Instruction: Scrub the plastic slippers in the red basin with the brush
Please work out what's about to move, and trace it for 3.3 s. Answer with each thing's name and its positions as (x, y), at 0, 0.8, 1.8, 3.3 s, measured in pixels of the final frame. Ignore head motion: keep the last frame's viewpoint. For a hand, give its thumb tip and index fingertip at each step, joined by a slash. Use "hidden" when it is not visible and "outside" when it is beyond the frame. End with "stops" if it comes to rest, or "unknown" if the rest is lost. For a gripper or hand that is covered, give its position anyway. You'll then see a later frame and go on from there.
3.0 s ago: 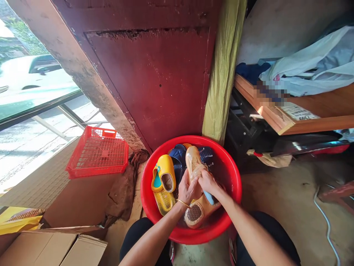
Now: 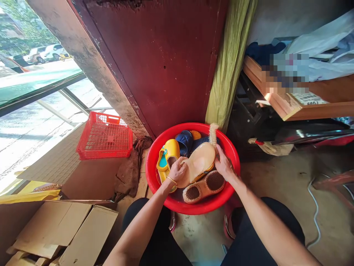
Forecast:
scrub brush with blue handle: (215, 143) (218, 158) (246, 139) (205, 150)
beige plastic slipper: (196, 164) (172, 146) (181, 151) (202, 159)
yellow child's slipper with teal insole: (198, 167) (198, 167) (213, 146) hidden
left hand: (189, 164)/(189, 162) (169, 150)/(160, 140) (192, 158)/(192, 154) unknown
right hand: (214, 157)/(215, 144) (214, 166)/(220, 153) (227, 144)/(232, 142) (209, 161)/(206, 150)

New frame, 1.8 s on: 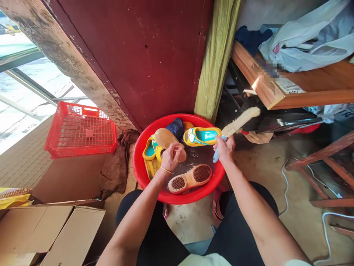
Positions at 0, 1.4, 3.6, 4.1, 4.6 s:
scrub brush with blue handle: (233, 129) (195, 142) (192, 150) (194, 134) (191, 147)
beige plastic slipper: (168, 143) (191, 150) stops
yellow child's slipper with teal insole: (202, 137) hidden (166, 143) (165, 141) (165, 138)
right hand: (216, 135)/(220, 133) (199, 152)/(196, 141) (197, 164)/(193, 154) (196, 150)/(194, 140) (189, 160)/(189, 150)

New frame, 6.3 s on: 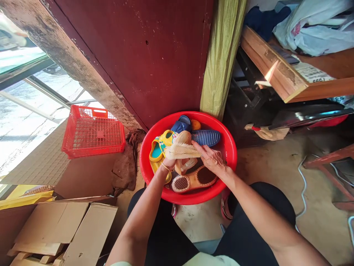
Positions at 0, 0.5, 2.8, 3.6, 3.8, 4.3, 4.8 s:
scrub brush with blue handle: (188, 151) (188, 145) (208, 142) (206, 144) (194, 163) (191, 154) (191, 165)
beige plastic slipper: (184, 146) (175, 149) (160, 156) (153, 152) stops
beige plastic slipper: (194, 180) (194, 180) (197, 151) (177, 146) (173, 145) (185, 147) (177, 147)
left hand: (183, 152)/(182, 149) (169, 143)/(173, 141) (161, 147)/(152, 140) unknown
right hand: (203, 156)/(193, 144) (196, 158)/(192, 144) (204, 159)/(205, 142) (203, 156)/(205, 139) (204, 175)/(195, 158) (194, 157)/(188, 147) (197, 177)/(188, 165)

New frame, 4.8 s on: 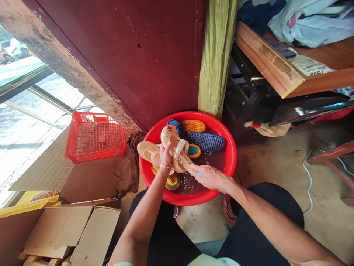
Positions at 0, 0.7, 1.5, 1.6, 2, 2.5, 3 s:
scrub brush with blue handle: (189, 166) (207, 172) (191, 137) (204, 136) (203, 138) (192, 153) (207, 145)
beige plastic slipper: (174, 149) (175, 152) (183, 149) (184, 148) (183, 151) (175, 154) (184, 164)
left hand: (170, 143)/(169, 140) (175, 145)/(169, 140) (185, 151)/(180, 145) (185, 151)/(180, 144) (185, 153)/(179, 145) (173, 149)/(169, 144) (183, 156)/(179, 146)
right hand: (196, 178)/(187, 166) (218, 179)/(203, 169) (205, 150)/(198, 140) (207, 149)/(203, 138) (209, 149)/(203, 139) (203, 166)/(195, 156) (210, 156)/(206, 146)

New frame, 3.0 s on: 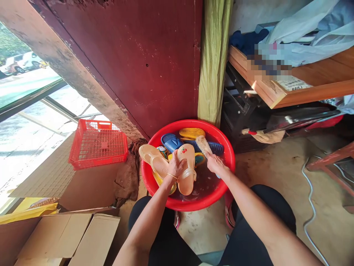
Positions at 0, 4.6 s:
scrub brush with blue handle: (207, 151) (203, 122)
beige plastic slipper: (154, 159) (189, 154)
beige plastic slipper: (186, 168) (208, 140)
left hand: (185, 161)/(180, 151) (189, 156)/(188, 152)
right hand: (210, 161)/(206, 152) (210, 138)/(206, 123)

